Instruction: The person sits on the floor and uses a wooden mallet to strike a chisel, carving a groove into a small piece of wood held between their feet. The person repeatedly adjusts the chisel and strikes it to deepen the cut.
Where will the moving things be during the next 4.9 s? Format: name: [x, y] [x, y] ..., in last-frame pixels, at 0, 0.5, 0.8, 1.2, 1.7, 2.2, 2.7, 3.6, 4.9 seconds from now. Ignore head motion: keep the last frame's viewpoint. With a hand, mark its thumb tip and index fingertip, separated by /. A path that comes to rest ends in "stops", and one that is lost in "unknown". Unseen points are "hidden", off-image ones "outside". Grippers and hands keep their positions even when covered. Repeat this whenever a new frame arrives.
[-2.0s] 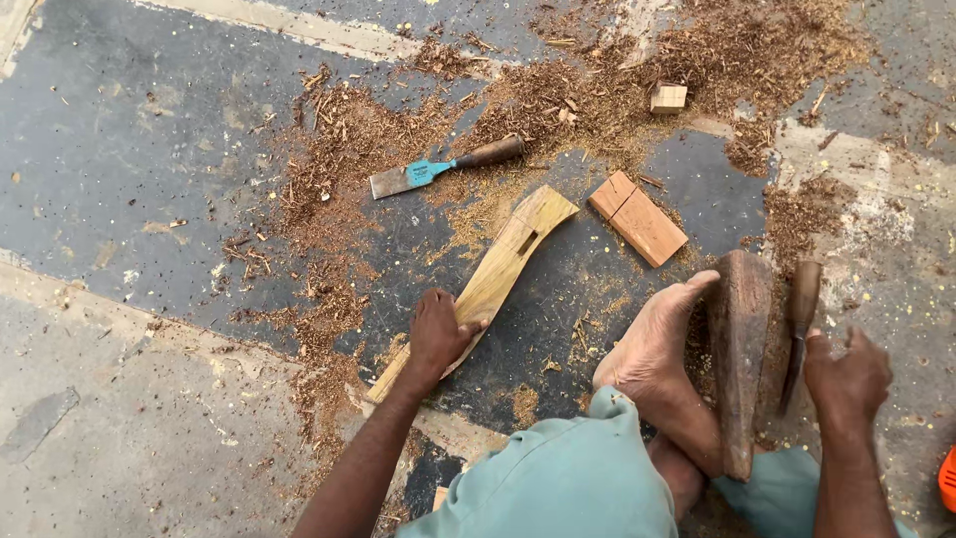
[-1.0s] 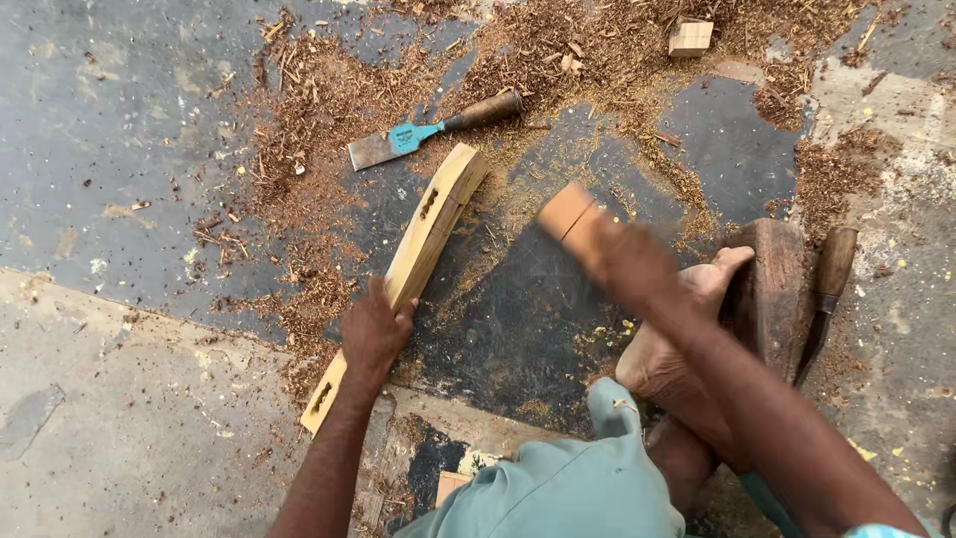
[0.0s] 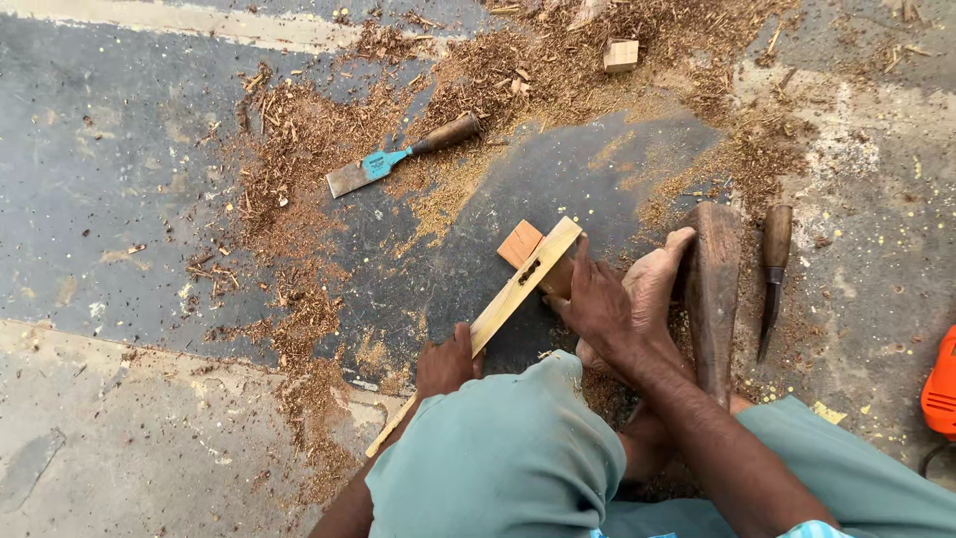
long yellow slotted wood piece: [481, 329] [521, 283] [533, 269] [522, 276] stops
wooden mallet: [713, 299] [713, 299] [711, 280] [719, 282] [716, 312] [717, 315] [717, 315] [735, 282] [715, 202]
narrow dark chisel with wooden handle: [774, 273] [774, 273] [774, 273] [774, 273] [774, 273] [790, 282] [583, 217] [554, 177] [571, 241]
left hand: [481, 356]/[464, 342] [450, 384]/[439, 365] [396, 390]/[389, 382] [355, 389]/[364, 343] [443, 169]/[445, 132] [485, 134]/[476, 106] [660, 238]/[642, 217] [644, 196]/[630, 179] [631, 244]/[621, 227]
right hand: [550, 300]/[591, 234] [665, 253]/[710, 216] [680, 299]/[730, 255] [688, 301]/[707, 278] [680, 332]/[716, 305] [778, 302]/[794, 309] [678, 278]/[737, 245] [708, 295]/[716, 293] [717, 322]/[784, 150]

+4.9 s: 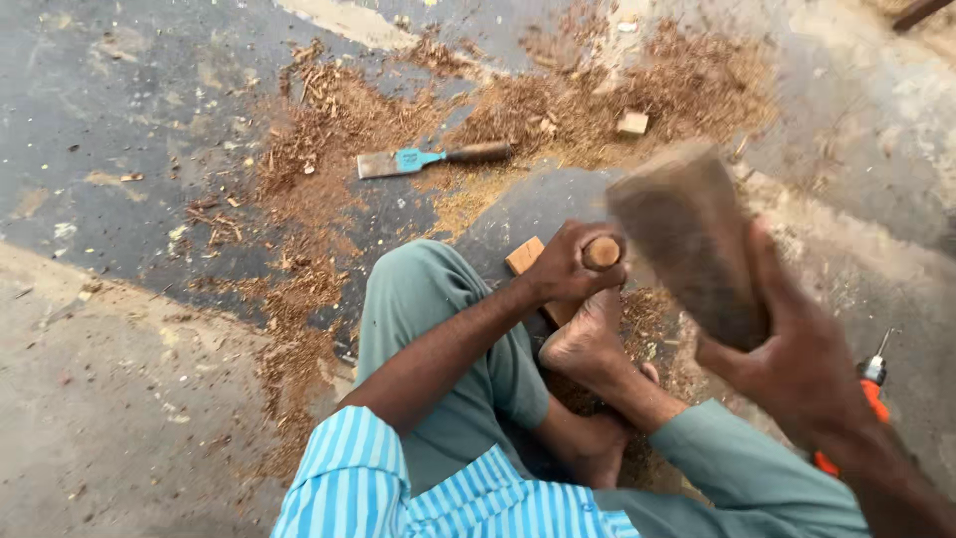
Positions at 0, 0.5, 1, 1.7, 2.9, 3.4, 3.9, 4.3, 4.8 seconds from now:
wooden mallet: [699, 254] [830, 415] [769, 403] [842, 400] [680, 259] [662, 263] [656, 270] [683, 296] [676, 395]
narrow dark chisel with wooden handle: [600, 256] [613, 278] [598, 212] [645, 251] [606, 257] [594, 254] [595, 253] [609, 255] [682, 232]
left hand: [630, 274]/[622, 260] [629, 302]/[620, 291] [623, 249]/[606, 250] [659, 283]/[656, 264] [628, 277]/[622, 247] [620, 279]/[612, 271] [612, 286]/[612, 268] [618, 288]/[618, 258] [702, 256]/[676, 273]
right hand: [701, 342]/[767, 220] [718, 439]/[756, 402] [694, 439]/[715, 410] [786, 376]/[799, 362] [664, 330]/[747, 212] [668, 334]/[726, 235] [675, 346]/[733, 251] [683, 360]/[758, 270] [648, 409]/[675, 381]

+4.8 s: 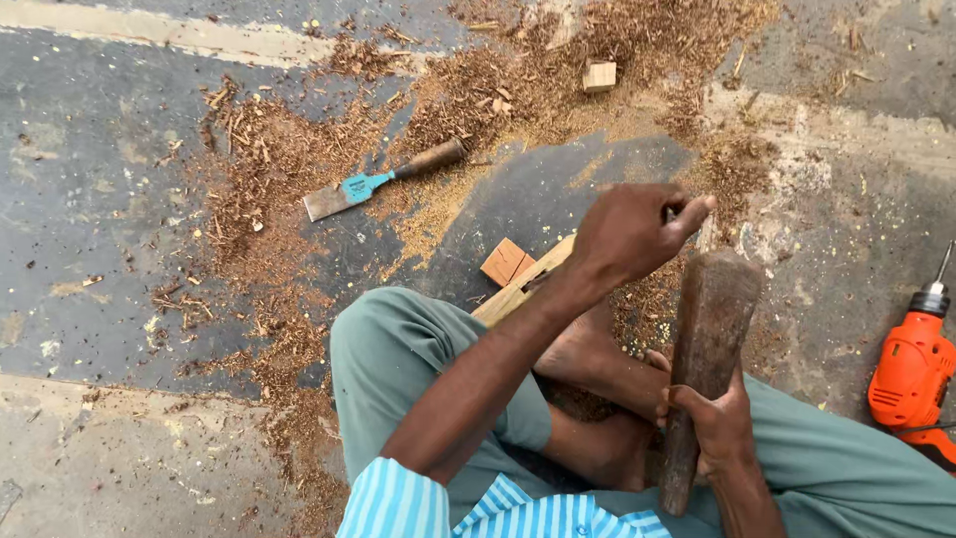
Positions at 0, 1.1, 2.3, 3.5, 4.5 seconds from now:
wooden mallet: [707, 359] [655, 368] [655, 357] [651, 358] [647, 355]
narrow dark chisel with wooden handle: [666, 214] [555, 312] [510, 305] [514, 320] [502, 320]
left hand: [702, 225]/[676, 244] [601, 274]/[563, 320] [552, 263]/[525, 283] [562, 304]/[546, 308] [530, 274]/[516, 280]
right hand: [672, 389]/[700, 350] [631, 415]/[685, 341] [636, 401]/[686, 326] [630, 406]/[684, 324] [627, 406]/[681, 324]

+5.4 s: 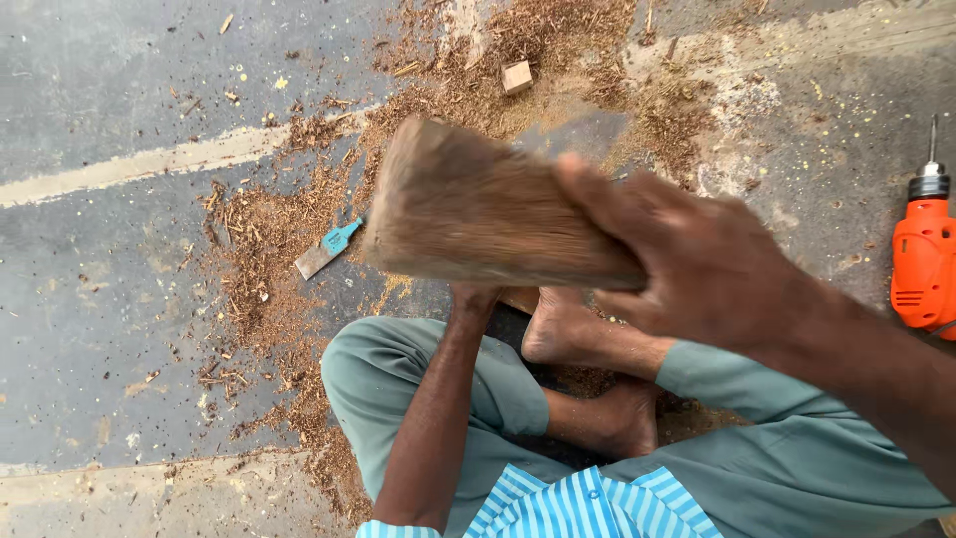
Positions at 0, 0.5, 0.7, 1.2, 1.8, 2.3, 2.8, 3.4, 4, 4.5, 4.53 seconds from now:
wooden mallet: [515, 214] [561, 120] [537, 176] [717, 80] [875, 130] [887, 111] [884, 153] [595, 127] [664, 237] [681, 255] [680, 253]
narrow dark chisel with wooden handle: [488, 251] [497, 215] [492, 232] [505, 217] [498, 226] [496, 245] [511, 227] [508, 221] [469, 323] [536, 167] [544, 188]
left hand: [506, 239]/[481, 218] [526, 206]/[512, 204] [524, 231]/[510, 226] [536, 218]/[525, 228] [530, 223]/[519, 233] [530, 239]/[520, 244] [543, 228]/[534, 234] [539, 220]/[531, 222] [522, 292]/[511, 287] [567, 203]/[557, 203] [569, 208]/[559, 204]
right hand: [582, 317]/[565, 156] [603, 260]/[554, 144] [605, 266]/[589, 136] [688, 230]/outside [662, 219]/[716, 25] [733, 165]/[725, 83] [671, 225]/[704, 48] [617, 250]/[605, 100] [653, 294]/[667, 183] [665, 278]/[673, 258] [664, 278]/[671, 257]

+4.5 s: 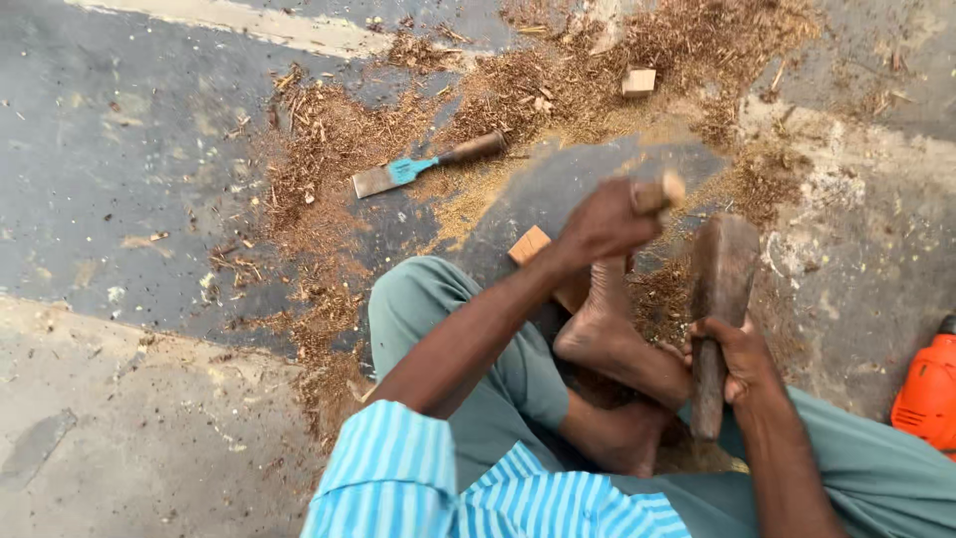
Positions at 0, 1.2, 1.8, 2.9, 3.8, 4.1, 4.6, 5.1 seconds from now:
wooden mallet: [720, 306] [714, 327] [706, 325] [701, 337] [692, 346] [688, 349] [689, 349] [541, 204]
narrow dark chisel with wooden handle: [645, 199] [451, 228] stops
wide teal chisel with wooden handle: [426, 163] [426, 163] [518, 129] [524, 211] [521, 211] [510, 209] [505, 205] hidden
left hand: [650, 227]/[640, 220] [534, 204]/[508, 182] [552, 131]/[545, 125] [581, 217]/[565, 201] [546, 173]/[533, 183] [533, 173]/[519, 191] [522, 166]/[507, 136] [555, 251]/[553, 231]
right hand: [700, 324]/[707, 308] [694, 344]/[713, 324] [688, 333]/[706, 321] [685, 321]/[700, 313] [680, 320]/[709, 306] [678, 322]/[697, 315] [679, 320]/[691, 319] [649, 334]/[666, 255]

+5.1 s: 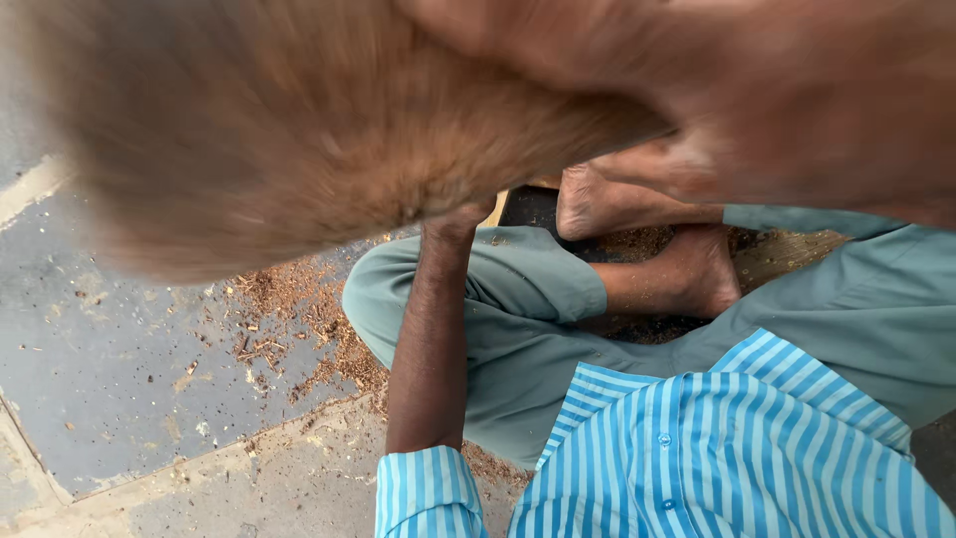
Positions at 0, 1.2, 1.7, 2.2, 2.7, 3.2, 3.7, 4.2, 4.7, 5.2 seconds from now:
wooden mallet: [358, 127] [553, 61] [559, 86] [516, 117] [477, 159] [494, 119] [540, 65] [588, 37] [605, 56] [552, 79]
wide teal chisel with wooden handle: hidden [405, 150] hidden hidden hidden hidden [480, 157] [422, 133] hidden hidden
left hand: [483, 140]/[468, 122] [452, 131]/[372, 99] [495, 132]/[476, 106] [498, 163]/[486, 135] [492, 165]/[479, 136] [486, 142]/[471, 112] [496, 99]/[489, 72] [472, 104]/[455, 98] [548, 125]/[522, 82] [538, 134]/[520, 101]
right hand: [596, 173]/[533, 74] [613, 223]/outside [616, 233]/outside [662, 245]/[641, 15] [610, 277]/[536, 29] [577, 230]/[473, 41] [609, 102]/[492, 21] [687, 159]/outside [666, 178]/outside [618, 188]/[524, 22]

